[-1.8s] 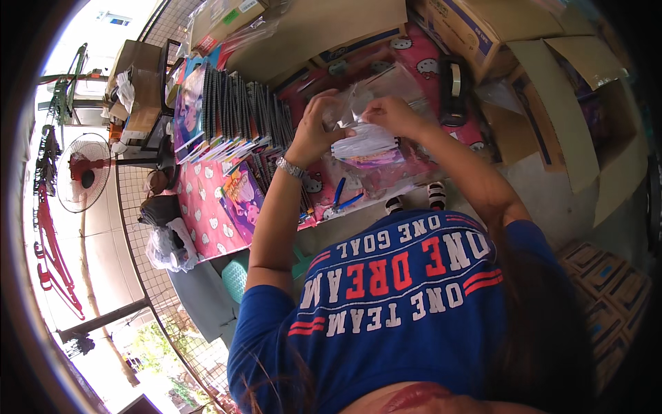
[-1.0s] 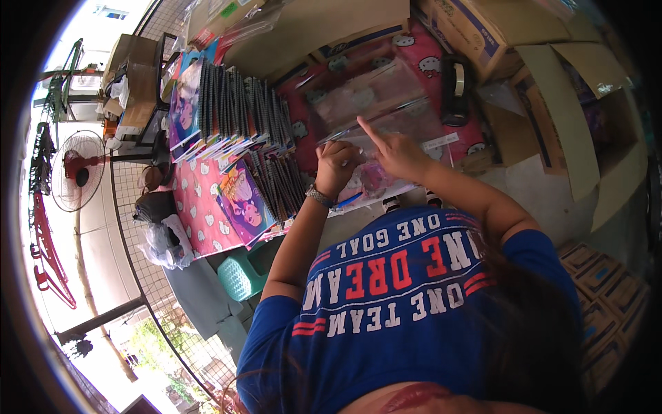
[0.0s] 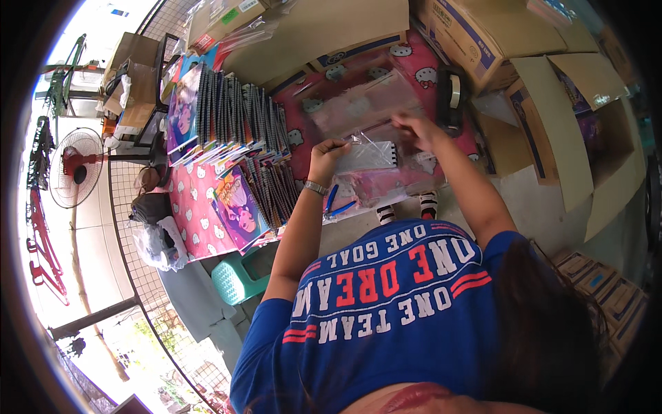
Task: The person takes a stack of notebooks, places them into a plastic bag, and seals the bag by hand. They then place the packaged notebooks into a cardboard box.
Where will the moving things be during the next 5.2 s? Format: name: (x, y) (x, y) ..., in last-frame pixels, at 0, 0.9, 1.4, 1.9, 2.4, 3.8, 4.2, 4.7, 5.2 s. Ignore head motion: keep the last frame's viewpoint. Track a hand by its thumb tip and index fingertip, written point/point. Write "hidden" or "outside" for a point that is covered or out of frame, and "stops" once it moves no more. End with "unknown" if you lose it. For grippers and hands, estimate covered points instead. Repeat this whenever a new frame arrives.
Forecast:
plastic-wrapped pack of spiral notebooks: (368, 156) (529, 97) (610, 148) (587, 133) hidden hidden hidden hidden hidden
stack of spiral notebooks with purple and blue covers: (189, 107) (189, 107) (189, 107) (189, 107) (189, 107) (194, 100) (183, 136) (351, 146) (370, 159)
left hand: (348, 147)/(348, 144) (367, 65)/(400, 46) (338, 128)/(347, 124) (237, 165)/(240, 159) (223, 201)/(236, 209) (181, 113)/(188, 116) (164, 177)/(172, 157) (352, 180)/(325, 142) (368, 176)/(356, 151)
right hand: (397, 118)/(400, 121) (548, 151)/(576, 122) (634, 144)/(638, 176) (588, 105)/(584, 114) (411, 87)/(405, 76) (218, 107)/(229, 91) (239, 138)/(204, 80) (378, 165)/(381, 126) (388, 171)/(393, 136)

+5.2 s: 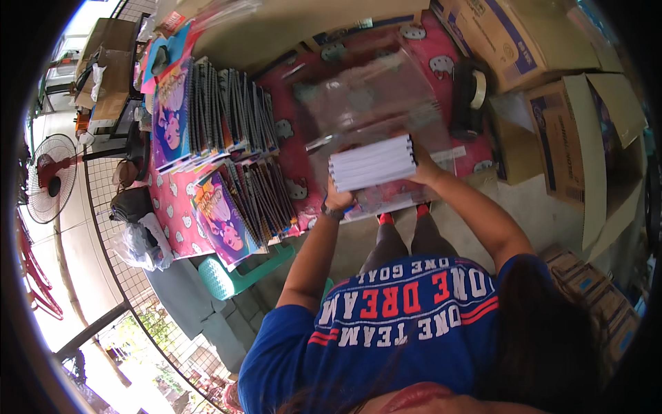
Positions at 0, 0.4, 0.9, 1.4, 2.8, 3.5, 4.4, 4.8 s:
stack of spiral notebooks with purple and blue covers: (372, 164) (367, 169) (366, 120) (365, 118) (370, 115) (371, 118) (369, 109) (367, 116)
clear plastic bag: hidden hidden (353, 90) (355, 95) (368, 108) (366, 107) (368, 100) (367, 107)
left hand: (368, 181)/(354, 151) (364, 175)/(360, 154) (337, 117)/(336, 103) (322, 97)/(316, 95) (374, 159)/(364, 133) (396, 172)/(394, 141) (375, 117)/(364, 88) (319, 83)/(318, 82)
right hand: (391, 175)/(398, 134) (379, 185)/(383, 135) (399, 99)/(411, 110) (396, 109)/(416, 103) (419, 95)/(416, 92) (386, 74)/(390, 80) (381, 109)/(381, 109) (378, 115)/(376, 108)

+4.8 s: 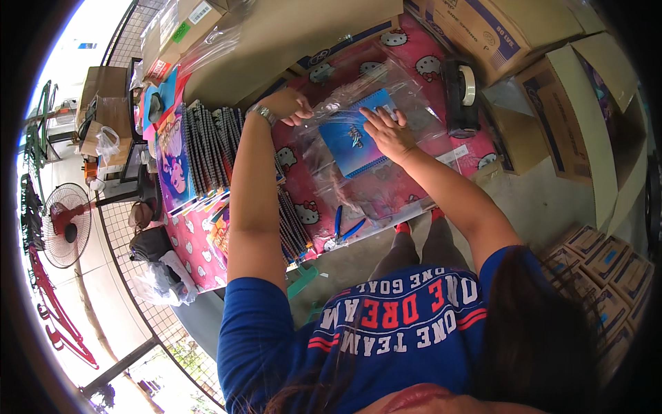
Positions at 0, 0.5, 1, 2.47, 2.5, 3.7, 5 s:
stack of spiral notebooks with purple and blue covers: (362, 132) (362, 133) (356, 126) (361, 131) (362, 130) (363, 134) (381, 158)
clear plastic bag: (360, 124) (360, 127) (361, 119) (364, 125) (364, 125) (368, 129) (379, 142)
left hand: (309, 109)/(308, 108) (306, 164)/(294, 155) (350, 139)/(346, 127) (375, 165)/(355, 150) (375, 166)/(354, 149) (333, 108)/(320, 122) (317, 177)/(342, 148)
right hand: (373, 129)/(369, 123) (374, 129)/(370, 123) (365, 133)/(359, 125) (462, 144)/(461, 144) (457, 150)/(456, 151) (373, 153)/(371, 159) (407, 188)/(398, 160)

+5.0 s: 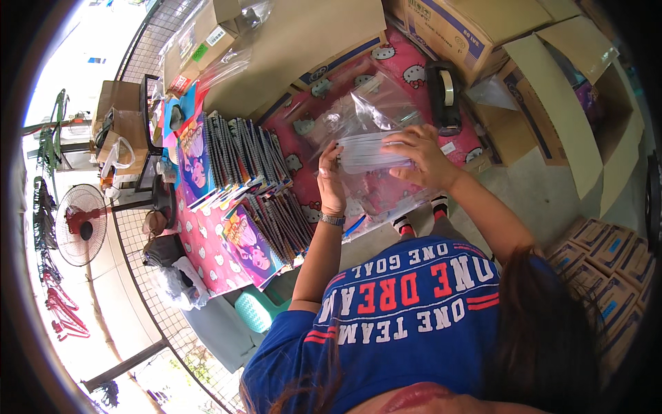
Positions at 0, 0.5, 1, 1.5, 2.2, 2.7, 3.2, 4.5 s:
stack of spiral notebooks with purple and blue covers: (372, 152) (378, 150) (374, 149) (371, 149) (374, 156) (376, 155) (378, 150) (359, 166)
clear plastic bag: (368, 137) (376, 138) (370, 138) (365, 136) (371, 147) (369, 145) (375, 145) (355, 157)
left hand: (318, 168)/(340, 146) (389, 175)/(378, 150) (396, 193)/(386, 152) (383, 182)/(390, 154) (363, 170)/(357, 133) (364, 158)/(358, 152) (360, 151)/(352, 138) (343, 194)/(332, 169)
right hand: (394, 175)/(386, 152) (458, 115)/(459, 114) (456, 120)/(454, 121) (371, 143)/(380, 137) (386, 174)/(369, 136) (373, 134)/(370, 110) (455, 131)/(457, 131) (406, 177)/(388, 135)

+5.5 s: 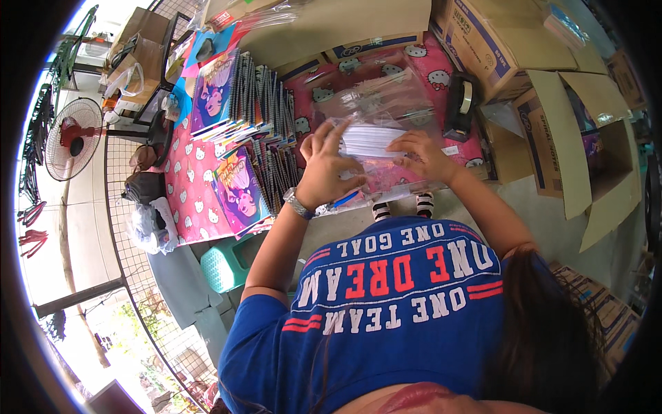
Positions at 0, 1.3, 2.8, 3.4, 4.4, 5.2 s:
left hand: (362, 169)/(361, 166) (388, 182)/(383, 143) (340, 111)/(348, 113) (361, 142)/(357, 132) (369, 124)/(368, 121) (338, 115)/(351, 125)
right hand: (398, 159)/(394, 146) (450, 142)/(451, 143) (366, 121)/(362, 111) (372, 139)/(365, 108) (450, 146)/(450, 146) (396, 169)/(399, 131)

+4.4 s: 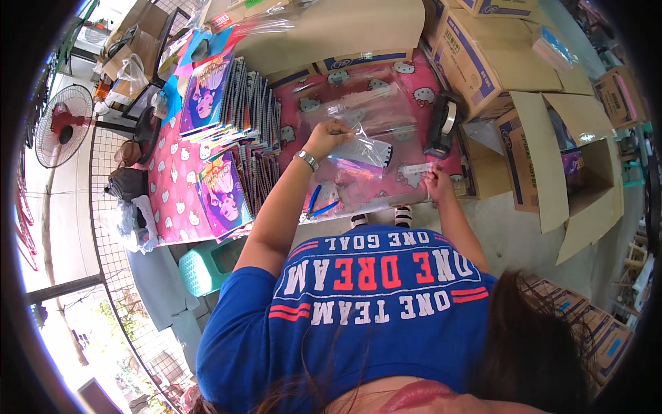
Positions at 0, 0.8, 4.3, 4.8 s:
stack of spiral notebooks with purple and blue covers: (361, 153) (356, 154) (580, 174) (573, 172)
clear plastic bag: (360, 147) (356, 154) (580, 174) (573, 172)
left hand: (352, 138)/(352, 134) (324, 127)/(335, 138) unknown
right hand: (429, 162)/(429, 162) (376, 182)/(381, 146) (577, 169)/(579, 173) (582, 176)/(585, 181)

